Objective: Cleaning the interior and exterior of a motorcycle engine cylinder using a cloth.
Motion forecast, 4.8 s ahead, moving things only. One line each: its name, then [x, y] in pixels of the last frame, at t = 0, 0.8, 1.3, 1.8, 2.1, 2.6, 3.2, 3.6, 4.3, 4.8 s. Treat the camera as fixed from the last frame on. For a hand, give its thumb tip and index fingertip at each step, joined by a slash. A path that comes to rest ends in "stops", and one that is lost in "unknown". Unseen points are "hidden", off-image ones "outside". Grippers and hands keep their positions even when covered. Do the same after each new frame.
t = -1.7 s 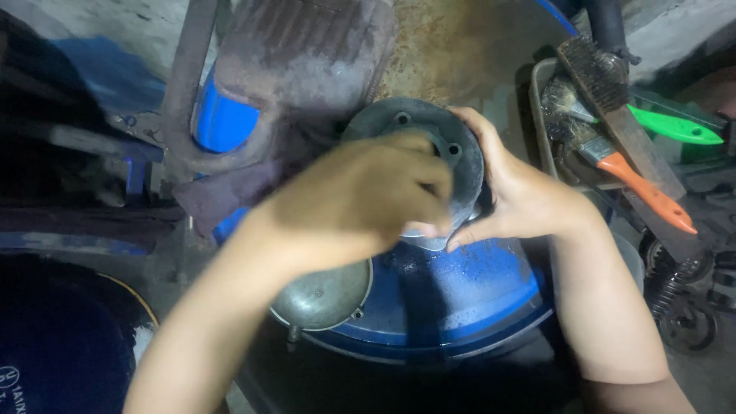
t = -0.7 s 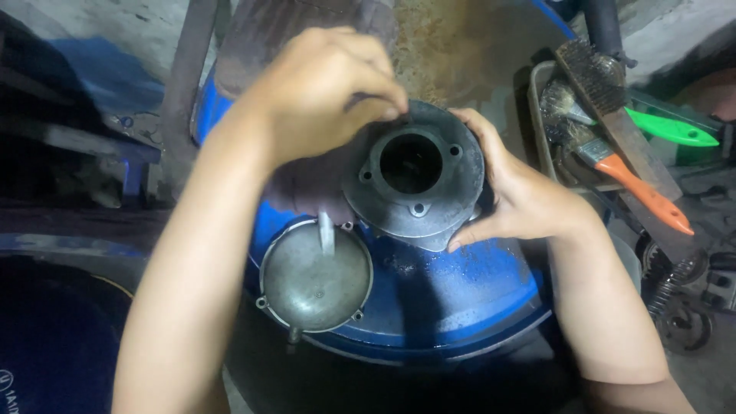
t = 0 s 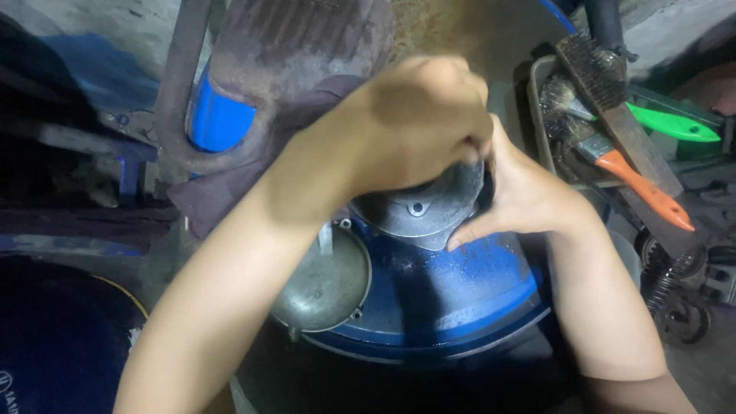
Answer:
dark purple cloth: [282, 149] [291, 144] [302, 184] [301, 161] [274, 156] [277, 155] [285, 157] [308, 189] [311, 185] [272, 165]
left hand: [470, 142]/[466, 157] [366, 202]/[374, 223] [380, 96]/[392, 102] [352, 188]/[366, 195] [379, 215]/[395, 229] [428, 111]/[434, 146] [377, 210]/[385, 234] [376, 104]/[388, 108] [347, 174]/[381, 149] [342, 237]/[407, 214]
right hand: [452, 246]/[453, 128] [451, 252]/[442, 109] [449, 251]/[438, 107] [451, 251]/[441, 109] [450, 253]/[444, 110] [449, 252]/[454, 99] [450, 250]/[442, 109] stops

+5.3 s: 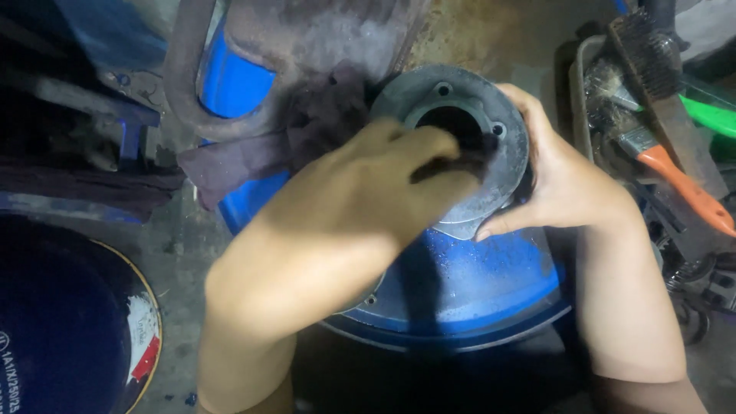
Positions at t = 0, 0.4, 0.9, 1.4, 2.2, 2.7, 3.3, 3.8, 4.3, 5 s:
grey metal engine cylinder: [451, 149] [449, 148] [448, 148] [449, 149] [450, 148] [448, 145] [448, 141] [446, 135] stops
dark purple cloth: [311, 136] [317, 147] [304, 139] [298, 134] [304, 134] [304, 134] [325, 146] [332, 150] [331, 149] [369, 147]
left hand: [402, 201]/[461, 184] [459, 220]/[472, 209] [394, 165]/[409, 172] [377, 171]/[385, 173] [398, 197]/[451, 173] [400, 207]/[438, 167] [375, 173]/[428, 165] [369, 166]/[419, 140] [362, 154]/[422, 135] [418, 221]/[416, 111]
right hand: [483, 238]/[487, 87] [481, 233]/[486, 86] [481, 240]/[484, 86] [480, 242]/[480, 87] [479, 240]/[486, 87] [500, 236]/[497, 91] [482, 234]/[544, 54] [461, 222]/[551, 47] [453, 228]/[532, 81] [467, 226]/[541, 55]

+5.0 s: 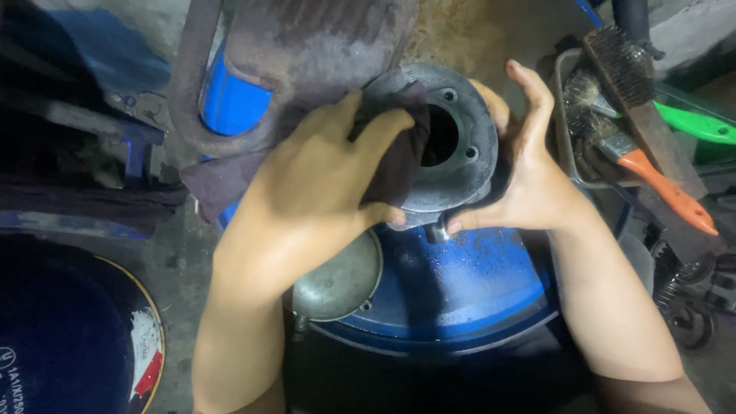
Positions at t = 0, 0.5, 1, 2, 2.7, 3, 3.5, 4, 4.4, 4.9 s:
dark purple cloth: [357, 155] [368, 161] [341, 134] [320, 153] [343, 163] [346, 168] [348, 172] [339, 161] [312, 143] [307, 139]
left hand: [405, 224]/[399, 121] [377, 224]/[413, 142] [380, 193]/[416, 138] [432, 189]/[404, 231] [459, 189]/[463, 218] [487, 210]/[474, 243] [498, 221]/[484, 240] [476, 194]/[464, 232] [365, 172]/[366, 200] [344, 176]/[365, 196]
right hand: [453, 228]/[510, 68] [448, 238]/[534, 72] [451, 227]/[529, 71] [445, 218]/[509, 68] [446, 200]/[509, 75] [451, 193]/[512, 73] [444, 150]/[503, 82] [453, 216]/[496, 86] [450, 227]/[486, 83] [447, 225]/[485, 84]

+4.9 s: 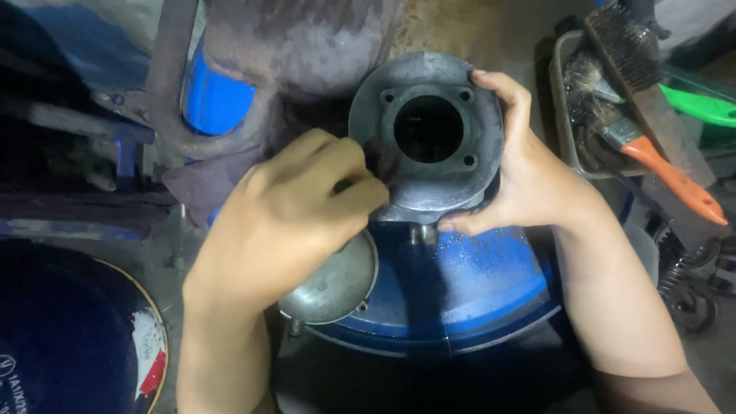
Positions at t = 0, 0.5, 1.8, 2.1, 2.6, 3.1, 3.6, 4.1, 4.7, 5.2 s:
dark purple cloth: [287, 144] [292, 159] [301, 169] [296, 161] [287, 160] [286, 153] [305, 170] [310, 137] [338, 157] [333, 167]
left hand: [330, 181]/[353, 203] [393, 215]/[373, 240] [412, 229]/[398, 227] [392, 224]/[386, 222] [372, 232]/[385, 221] [362, 210]/[349, 210] [290, 170]/[335, 153] [398, 215]/[420, 169] [450, 204]/[418, 244] [467, 234]/[445, 257]
right hand: [442, 226]/[478, 77] [442, 226]/[475, 77] [445, 226]/[478, 80] [443, 226]/[477, 79] [442, 226]/[475, 78] [443, 226]/[476, 79] [444, 226]/[474, 78] [442, 225]/[476, 77] [451, 222]/[484, 77] [455, 234]/[492, 74]

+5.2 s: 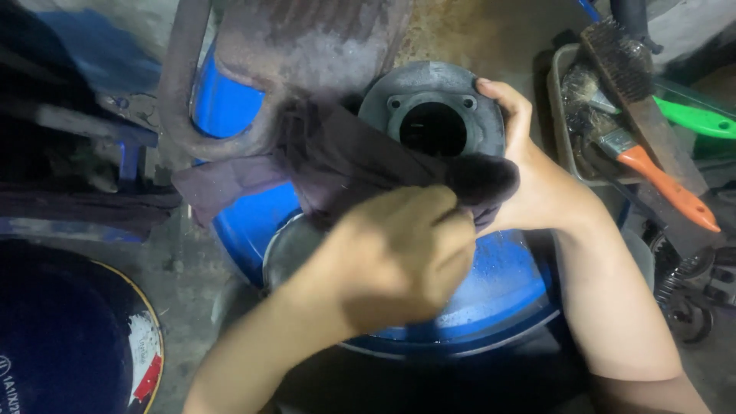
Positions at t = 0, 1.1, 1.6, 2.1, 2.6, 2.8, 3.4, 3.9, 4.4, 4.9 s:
dark purple cloth: [343, 167] [332, 188] [333, 190] [340, 189] [312, 165] [303, 154] [318, 167] [346, 163] [301, 151] [301, 157]
left hand: [470, 232]/[449, 254] [433, 270]/[443, 265] [460, 263]/[445, 258] [452, 259]/[460, 255] [327, 248]/[343, 236] [303, 220]/[328, 212] [356, 237]/[319, 161] [353, 139]/[325, 80] [382, 181]/[367, 182] [416, 212]/[407, 206]
right hand: [455, 236]/[493, 82] [445, 232]/[489, 88] [443, 231]/[490, 90] [446, 223]/[491, 91] [441, 228]/[481, 93] [442, 228]/[479, 90] [442, 227]/[480, 92] [444, 227]/[484, 90] [442, 227]/[483, 90] [444, 234]/[487, 88]

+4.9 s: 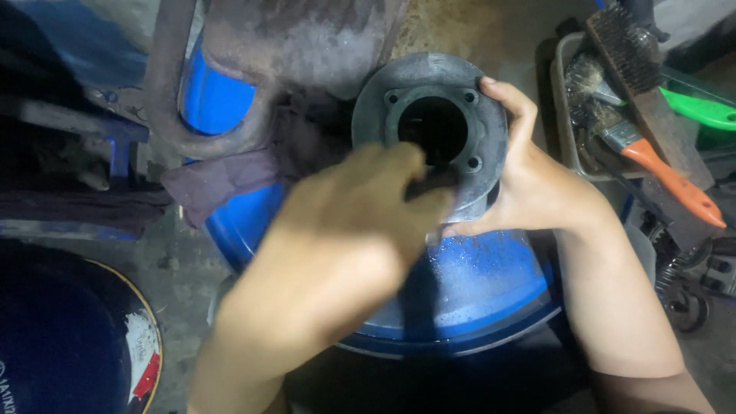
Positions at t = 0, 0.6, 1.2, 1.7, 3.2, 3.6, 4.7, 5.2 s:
dark purple cloth: [293, 161] [339, 179] [332, 172] [316, 161] [296, 165] [354, 184] [325, 187] [312, 146]
left hand: [415, 217]/[405, 212] [385, 178]/[403, 155] [447, 77]/[450, 79] [459, 55]/[467, 66] [488, 169]/[458, 202] [431, 60]/[425, 68] [375, 71]/[382, 66] [381, 170]/[374, 184]
right hand: [444, 235]/[488, 84] [445, 230]/[537, 47] [444, 221]/[546, 45] [445, 216]/[546, 48] [440, 219]/[548, 55] [443, 219]/[548, 61] [441, 220]/[539, 63] [436, 219]/[541, 64]

